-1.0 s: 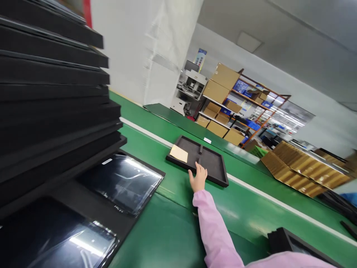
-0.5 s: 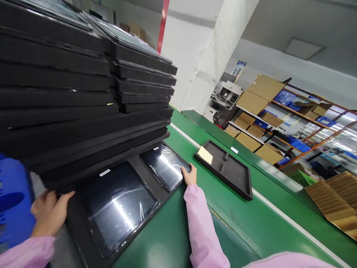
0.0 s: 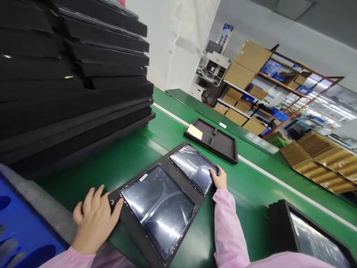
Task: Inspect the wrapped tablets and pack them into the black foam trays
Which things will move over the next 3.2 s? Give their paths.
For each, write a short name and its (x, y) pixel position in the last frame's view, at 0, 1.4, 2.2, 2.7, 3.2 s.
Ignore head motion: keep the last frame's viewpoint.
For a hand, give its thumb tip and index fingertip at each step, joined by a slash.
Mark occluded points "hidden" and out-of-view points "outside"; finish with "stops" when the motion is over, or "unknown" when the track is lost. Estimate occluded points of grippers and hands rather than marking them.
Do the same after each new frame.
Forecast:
black foam mat: (174, 188) (189, 200) (191, 209) (191, 204) (191, 204)
plastic-wrapped tablet: (194, 167) (170, 183) (167, 197) (165, 198) (168, 203)
plastic-wrapped tablet: (159, 210) (212, 209) (216, 218) (210, 222) (210, 222)
left hand: (116, 205)/(112, 196) outside (142, 210)/(149, 187) (133, 208)/(146, 189) (133, 212)/(140, 209)
right hand: (211, 165)/(214, 164) (180, 167)/(183, 155) (225, 186)/(226, 186) (193, 173)/(193, 170) (179, 245)/(192, 242)

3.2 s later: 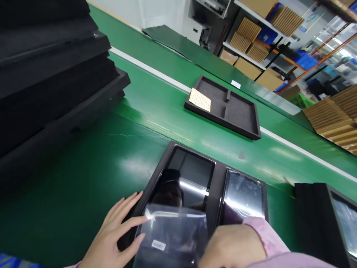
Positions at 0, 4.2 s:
plastic-wrapped tablet: (178, 201) (174, 189)

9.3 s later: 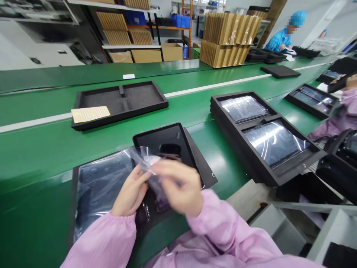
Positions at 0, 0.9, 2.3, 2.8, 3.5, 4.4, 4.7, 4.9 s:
plastic-wrapped tablet: (103, 190) (103, 190) (103, 190) (103, 190) (109, 200) (75, 193) (88, 185) (107, 175)
plastic-wrapped tablet: (167, 160) (171, 170) (169, 171) (173, 170) (160, 176) (84, 201) (84, 200) (98, 193)
left hand: (156, 169)/(154, 159) (157, 171)/(150, 157) (100, 252)/(104, 238) (68, 257)/(77, 228) (96, 211)/(69, 206) (86, 204)/(88, 193) (57, 198)/(81, 188) (25, 208)/(60, 183)
right hand: (161, 177)/(142, 177) (175, 175)/(177, 147) (155, 211)/(138, 205) (173, 165)/(186, 154) (166, 166)/(182, 157) (119, 176)/(133, 158) (107, 190)/(123, 176) (115, 179)/(127, 167)

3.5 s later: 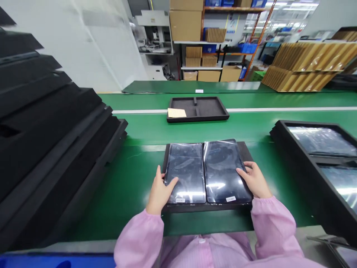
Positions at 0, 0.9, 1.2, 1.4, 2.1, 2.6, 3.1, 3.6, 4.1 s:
plastic-wrapped tablet: (185, 173) (184, 158) (196, 156) (207, 154) (217, 148) (216, 145) (218, 143) stops
plastic-wrapped tablet: (226, 171) (188, 164) (195, 163) (205, 162) (211, 150) (211, 145) stops
left hand: (175, 176)/(159, 166) (185, 167)/(179, 162) (179, 156)/(178, 157) (172, 155)/(173, 149) (204, 111)/(209, 122) (204, 109)/(213, 117) (203, 109)/(208, 120) stops
right hand: (234, 165)/(242, 165) (205, 158)/(210, 150) (205, 164)/(209, 159) (211, 159)/(212, 155) (209, 182)/(202, 139) (219, 161)/(206, 136) (219, 172)/(209, 135) (225, 177)/(211, 135) (226, 178)/(213, 137)

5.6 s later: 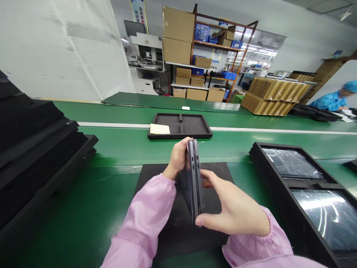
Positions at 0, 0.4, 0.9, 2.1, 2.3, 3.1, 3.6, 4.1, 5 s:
plastic-wrapped tablet: (198, 180) (200, 184) (197, 188) (196, 188) (196, 188) (197, 190) (196, 182) stops
plastic-wrapped tablet: (191, 181) (193, 184) (190, 188) (189, 189) (190, 189) (191, 191) (189, 182) stops
right hand: (194, 224)/(191, 171) (195, 227)/(192, 176) (190, 224)/(191, 180) (194, 207)/(191, 178) (194, 206)/(191, 178) (194, 208)/(192, 180) (195, 225)/(190, 170) (196, 228)/(188, 167) (199, 227)/(188, 169)

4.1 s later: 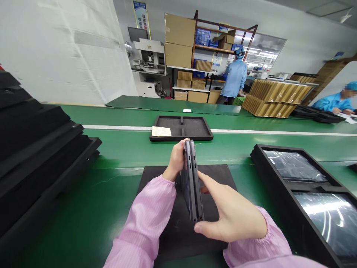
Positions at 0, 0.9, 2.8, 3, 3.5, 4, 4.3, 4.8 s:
plastic-wrapped tablet: (196, 180) (197, 180) (193, 186) (187, 186) (192, 181) (196, 184) stops
plastic-wrapped tablet: (190, 181) (191, 181) (187, 188) (182, 187) (187, 183) (190, 186) stops
right hand: (197, 230)/(189, 169) (200, 229)/(188, 171) (196, 240)/(186, 182) (194, 234)/(184, 184) (198, 236)/(184, 181) (199, 234)/(188, 196) (202, 231)/(190, 200) (197, 213)/(187, 188)

